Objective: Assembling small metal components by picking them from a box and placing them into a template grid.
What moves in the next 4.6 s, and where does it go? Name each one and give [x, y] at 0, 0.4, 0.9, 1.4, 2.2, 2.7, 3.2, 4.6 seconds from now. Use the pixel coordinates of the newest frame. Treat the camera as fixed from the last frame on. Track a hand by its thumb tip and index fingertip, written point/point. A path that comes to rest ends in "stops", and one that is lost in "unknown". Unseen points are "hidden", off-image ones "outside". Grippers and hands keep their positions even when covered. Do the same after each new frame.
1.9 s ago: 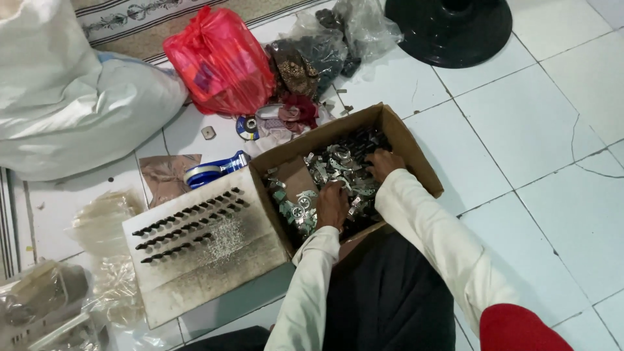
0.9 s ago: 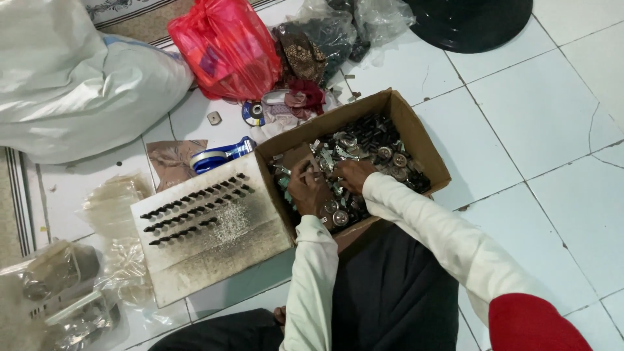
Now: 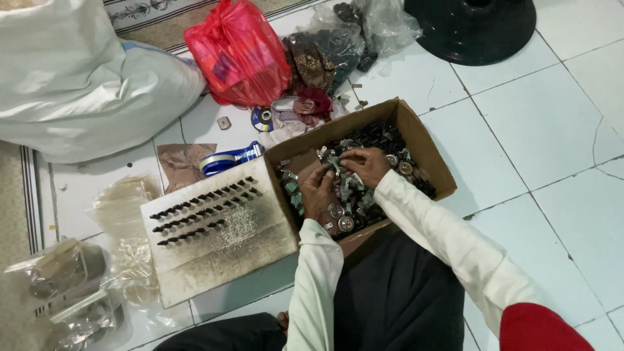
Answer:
small black clip: [337, 162] [338, 166] [339, 169] [341, 167] [342, 168] [342, 169] [324, 181] [230, 209]
left hand: [330, 173]/[328, 165] [335, 173]/[332, 166] [338, 174]/[334, 167] [338, 174]/[337, 167] [340, 173]/[339, 166] [340, 175]/[336, 166] [329, 185]/[330, 177] [233, 245]/[225, 232]
right hand: [345, 162]/[341, 157] [343, 165]/[343, 161] [344, 169]/[342, 165] [348, 168]/[342, 163] [350, 170]/[346, 164] [347, 172]/[343, 161] [334, 180]/[328, 173] [235, 210]/[227, 201]

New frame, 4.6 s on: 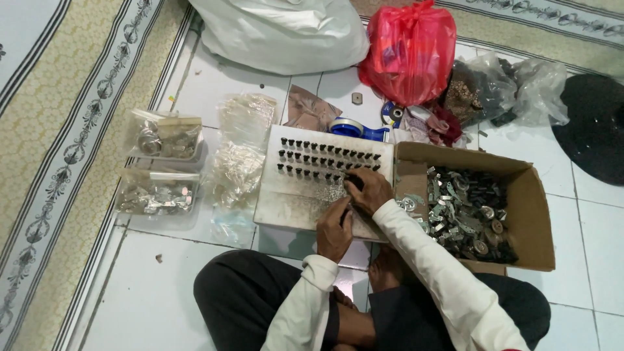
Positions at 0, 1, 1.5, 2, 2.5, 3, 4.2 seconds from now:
small black clip: [351, 179] [352, 181] [354, 192] [354, 192] [354, 192] [345, 198] [421, 222]
left hand: [350, 211]/[351, 196] [349, 212]/[351, 198] [364, 214]/[366, 200] [440, 242]/[442, 238] [419, 254]/[422, 242] [376, 241]/[385, 233] [408, 229]/[411, 219]
right hand: [349, 183]/[348, 172] [349, 185]/[348, 173] [429, 193]/[427, 181] [465, 213]/[461, 210] [380, 210]/[378, 199] [349, 203]/[347, 200] [420, 225]/[420, 218]

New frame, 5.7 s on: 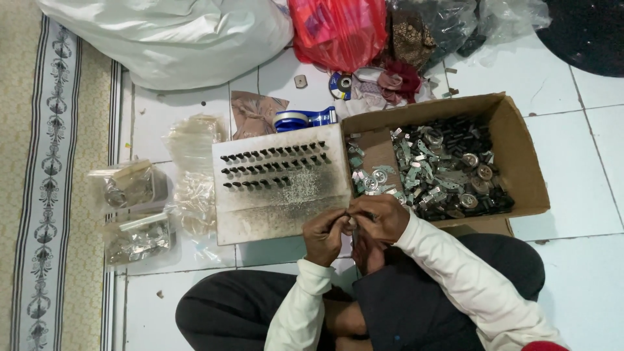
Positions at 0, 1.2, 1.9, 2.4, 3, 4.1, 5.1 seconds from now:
small black clip: [349, 213] [347, 204] [353, 211] [349, 204] [348, 200] [296, 170] [296, 175]
left hand: [345, 215]/[348, 209] [344, 209]/[342, 201] [354, 216]/[352, 209] [350, 208]/[347, 203] [347, 209]/[340, 197] [297, 205]/[292, 192] [308, 206]/[304, 192]
right hand: [354, 213]/[351, 215] [354, 205]/[353, 200] [359, 214]/[355, 210] [355, 205]/[350, 201] [352, 210]/[349, 194] [298, 174]/[291, 164] [365, 168]/[361, 160]

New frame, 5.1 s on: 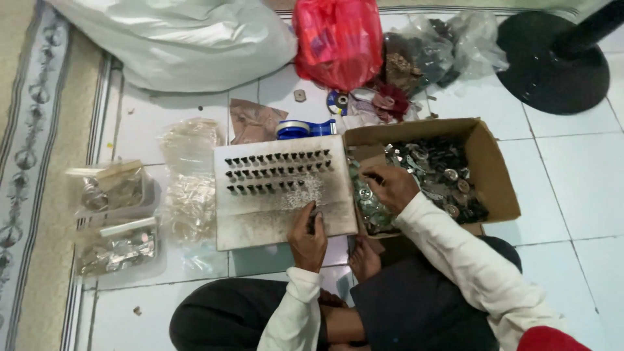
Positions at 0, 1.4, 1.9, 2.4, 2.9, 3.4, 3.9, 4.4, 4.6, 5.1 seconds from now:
left hand: [318, 214]/[314, 200] [383, 200]/[383, 189] [386, 199]/[386, 188] [384, 195]/[385, 190] [387, 196]/[387, 189] [387, 202]/[386, 189] [386, 195]/[386, 190] stops
right hand: [369, 180]/[365, 173] [403, 207]/[399, 204] [398, 204]/[395, 197] [399, 210]/[397, 202] [408, 202]/[405, 197] [392, 200]/[392, 189] [408, 179]/[404, 170] [449, 170]/[450, 162] [447, 172]/[445, 165] [441, 169]/[441, 171]

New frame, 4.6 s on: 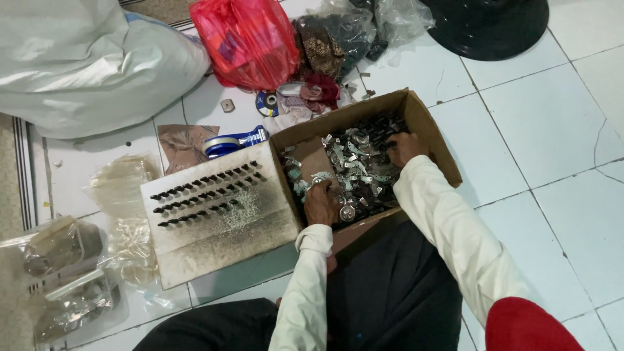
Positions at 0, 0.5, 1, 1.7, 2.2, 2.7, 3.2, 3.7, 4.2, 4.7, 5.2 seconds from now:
small black clip: hidden [386, 147] [350, 177] [338, 180] [340, 185] [344, 192] [336, 183] [320, 187] [254, 194] stops
left hand: [328, 191]/[330, 185] [330, 191]/[332, 184] [346, 188]/[344, 170] [338, 190]/[332, 176] [340, 191]/[336, 182] [343, 196]/[343, 189] [335, 189]/[331, 177] [320, 197]/[317, 186] [255, 251]/[250, 239] stops
right hand: [393, 151]/[390, 143] [389, 148]/[390, 149] [355, 186]/[352, 178] [344, 182]/[341, 172] [343, 186]/[342, 181] [351, 194]/[346, 192] [340, 191]/[339, 172] [324, 191]/[321, 177] [255, 198]/[247, 190] [256, 199]/[251, 192] [262, 203]/[254, 188]

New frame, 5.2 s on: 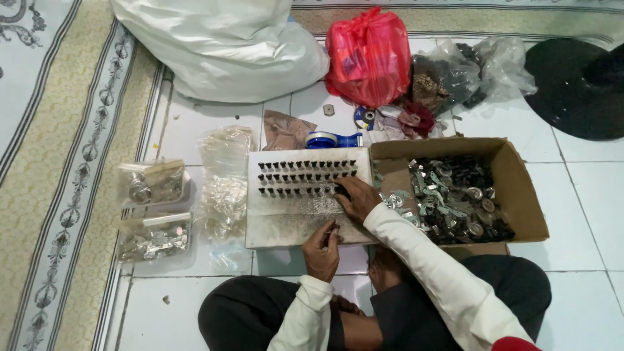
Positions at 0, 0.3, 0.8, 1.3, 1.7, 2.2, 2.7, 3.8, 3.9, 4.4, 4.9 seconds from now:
small black clip: hidden hidden hidden hidden hidden hidden hidden hidden [454, 176] [426, 189] [421, 188]
thin dark hand tool: [328, 235] [349, 233] hidden hidden hidden hidden hidden hidden hidden hidden hidden
left hand: [333, 231]/[335, 220] [353, 233]/[353, 220] [406, 210]/[409, 193] [401, 201]/[402, 193] [400, 200]/[401, 192] [401, 201]/[403, 194] [404, 200]/[404, 193] [405, 201]/[405, 195] [410, 200]/[408, 194] [416, 193]/[416, 187] [415, 193]/[415, 187]
right hand: [340, 196]/[337, 181] [389, 189]/[387, 179] [433, 203]/[423, 201] [408, 210]/[405, 196] [410, 205]/[410, 195] [440, 192]/[436, 186] [413, 205]/[411, 202] [457, 181]/[453, 180] [456, 179]/[452, 177] [430, 195]/[431, 183] [427, 191]/[429, 183]

